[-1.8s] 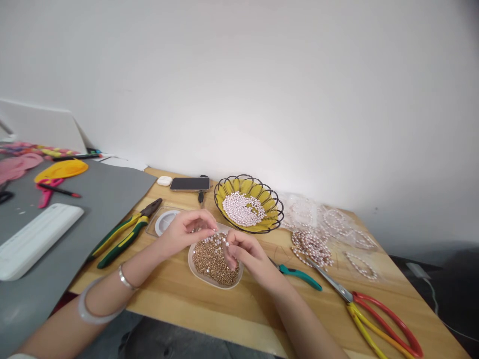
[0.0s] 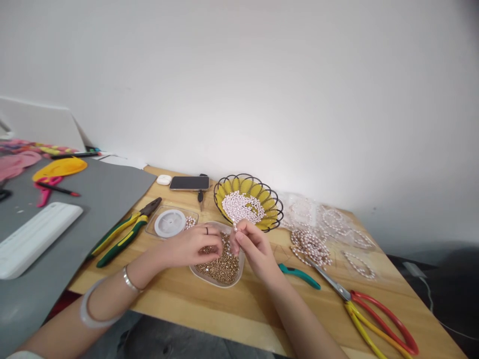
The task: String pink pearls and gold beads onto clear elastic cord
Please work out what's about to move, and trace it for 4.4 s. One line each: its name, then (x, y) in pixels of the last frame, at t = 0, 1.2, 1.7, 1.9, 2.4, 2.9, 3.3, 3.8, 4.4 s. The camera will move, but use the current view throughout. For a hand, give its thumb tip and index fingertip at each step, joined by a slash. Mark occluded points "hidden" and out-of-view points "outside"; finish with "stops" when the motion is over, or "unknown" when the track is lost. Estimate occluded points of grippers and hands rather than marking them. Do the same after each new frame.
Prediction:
pink pearl and gold bead strand on clear cord: (235, 227) (224, 241) (225, 242) (224, 242) (224, 244) (228, 235) (231, 231) (231, 232) (225, 241)
left hand: (220, 256)/(221, 258) (211, 227)/(213, 232) (211, 226)/(214, 232) (211, 227)/(213, 232) (214, 229)/(216, 232) (216, 234)/(223, 236) (216, 242)/(218, 245) (215, 239)/(221, 237) (208, 221)/(210, 211)
right hand: (237, 231)/(238, 242) (227, 248)/(234, 258) (227, 247)/(233, 258) (227, 248)/(233, 258) (227, 248)/(233, 258) (232, 241)/(231, 250) (235, 238)/(234, 248) (234, 238)/(234, 248) (226, 246)/(232, 256)

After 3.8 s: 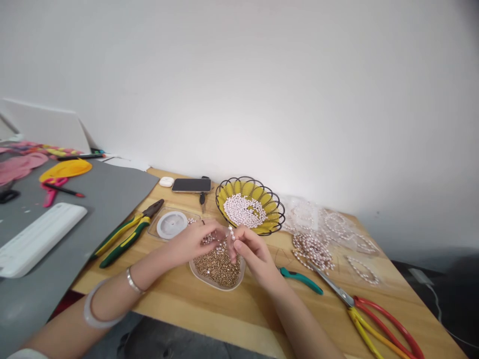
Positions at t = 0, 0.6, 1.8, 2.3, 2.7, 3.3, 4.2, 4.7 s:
pink pearl and gold bead strand on clear cord: (232, 234) (226, 244) (226, 245) (226, 246) (226, 245) (224, 244) (233, 232) (231, 233)
left hand: (216, 241)/(223, 239) (210, 223)/(212, 213) (213, 235)/(211, 221) (214, 234)/(211, 221) (215, 236)/(212, 225) (216, 239)/(216, 231) (218, 265)/(219, 267) (219, 266)/(218, 268)
right hand: (235, 241)/(236, 251) (227, 248)/(233, 259) (229, 249)/(235, 261) (228, 250)/(235, 261) (228, 250)/(235, 261) (230, 249)/(235, 261) (237, 241)/(235, 250) (234, 242)/(234, 250)

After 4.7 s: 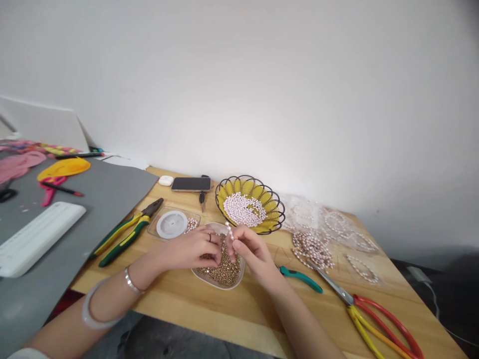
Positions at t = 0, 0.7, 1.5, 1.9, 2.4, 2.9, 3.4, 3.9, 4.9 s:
pink pearl and gold bead strand on clear cord: (231, 232) (227, 242) (226, 244) (225, 245) (226, 244) (223, 244) (231, 232) (230, 233) (227, 239)
left hand: (219, 265)/(218, 267) (214, 235)/(212, 230) (213, 234)/(210, 225) (213, 235)/(210, 227) (213, 234)/(211, 228) (214, 240)/(216, 230) (215, 239)/(219, 239) (213, 239)/(219, 239) (214, 226)/(217, 214)
right hand: (234, 241)/(233, 249) (232, 250)/(236, 260) (229, 251)/(236, 261) (228, 250)/(235, 262) (229, 251)/(235, 261) (227, 250)/(233, 261) (235, 241)/(234, 250) (235, 242)/(235, 250) (229, 244)/(234, 256)

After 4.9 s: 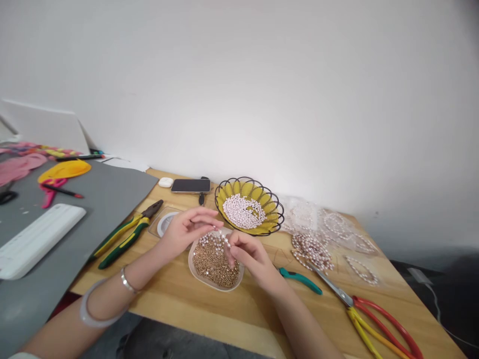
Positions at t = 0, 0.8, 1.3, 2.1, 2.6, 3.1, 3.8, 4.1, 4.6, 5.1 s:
pink pearl and gold bead strand on clear cord: (226, 240) (226, 242) (227, 243) (224, 243) (224, 233) (234, 228) (231, 231) (222, 240) stops
left hand: (214, 228)/(217, 216) (211, 228)/(212, 211) (210, 229)/(210, 206) (214, 234)/(216, 212) (207, 218)/(215, 216) (218, 264)/(219, 261) (215, 234)/(213, 239) (209, 223)/(208, 227) (212, 226)/(208, 229) (210, 222)/(209, 224)
right hand: (229, 246)/(234, 258) (229, 247)/(235, 259) (229, 246)/(235, 258) (228, 247)/(234, 260) (230, 242)/(231, 251) (237, 236)/(235, 244) (236, 240)/(235, 249) (227, 249)/(231, 258) stops

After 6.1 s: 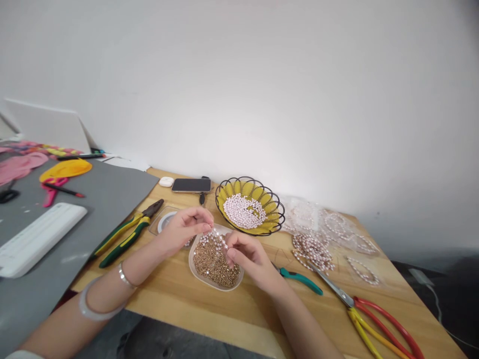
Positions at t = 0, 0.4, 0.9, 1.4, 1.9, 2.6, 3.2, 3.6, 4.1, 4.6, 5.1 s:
pink pearl and gold bead strand on clear cord: (222, 239) (221, 239) (221, 240) (221, 239) (220, 239) (220, 237) (219, 231) (218, 234) (222, 250) (222, 258) (223, 256)
left hand: (213, 227)/(207, 228) (213, 228)/(209, 228) (215, 234)/(208, 232) (210, 226)/(209, 228) (211, 227)/(209, 231) (211, 222)/(210, 227) (207, 218)/(207, 223) (207, 219)/(207, 224) (215, 233)/(214, 240) (218, 239)/(218, 246) (213, 225)/(213, 230)
right hand: (227, 249)/(232, 258) (226, 249)/(232, 259) (226, 249)/(231, 259) (226, 249)/(230, 260) (225, 250)/(229, 259) (225, 245)/(229, 253) (228, 237)/(230, 246) (228, 235)/(231, 245) (222, 244)/(223, 250) (215, 252)/(217, 256) (219, 247)/(223, 254)

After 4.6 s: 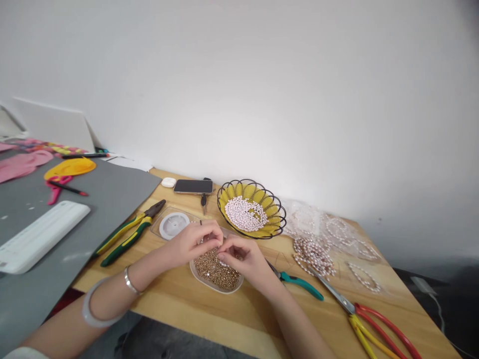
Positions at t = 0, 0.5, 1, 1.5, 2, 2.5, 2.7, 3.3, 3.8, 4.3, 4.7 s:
pink pearl and gold bead strand on clear cord: (223, 260) (225, 259) (224, 260) (229, 256) (233, 251) (237, 266) (240, 270) stops
left hand: (220, 241)/(219, 248) (215, 227)/(215, 232) (223, 243)/(222, 247) (218, 237)/(223, 238) (219, 253)/(225, 255) (217, 235)/(217, 232) stops
right hand: (216, 254)/(218, 258) (221, 249)/(224, 256) (219, 252)/(223, 259) (226, 245)/(231, 253) (234, 236)/(236, 247) (229, 249)/(237, 260) (227, 253)/(237, 262) (227, 254)/(239, 263) (227, 253)/(238, 262) (226, 253)/(237, 263) (225, 254)/(233, 265)

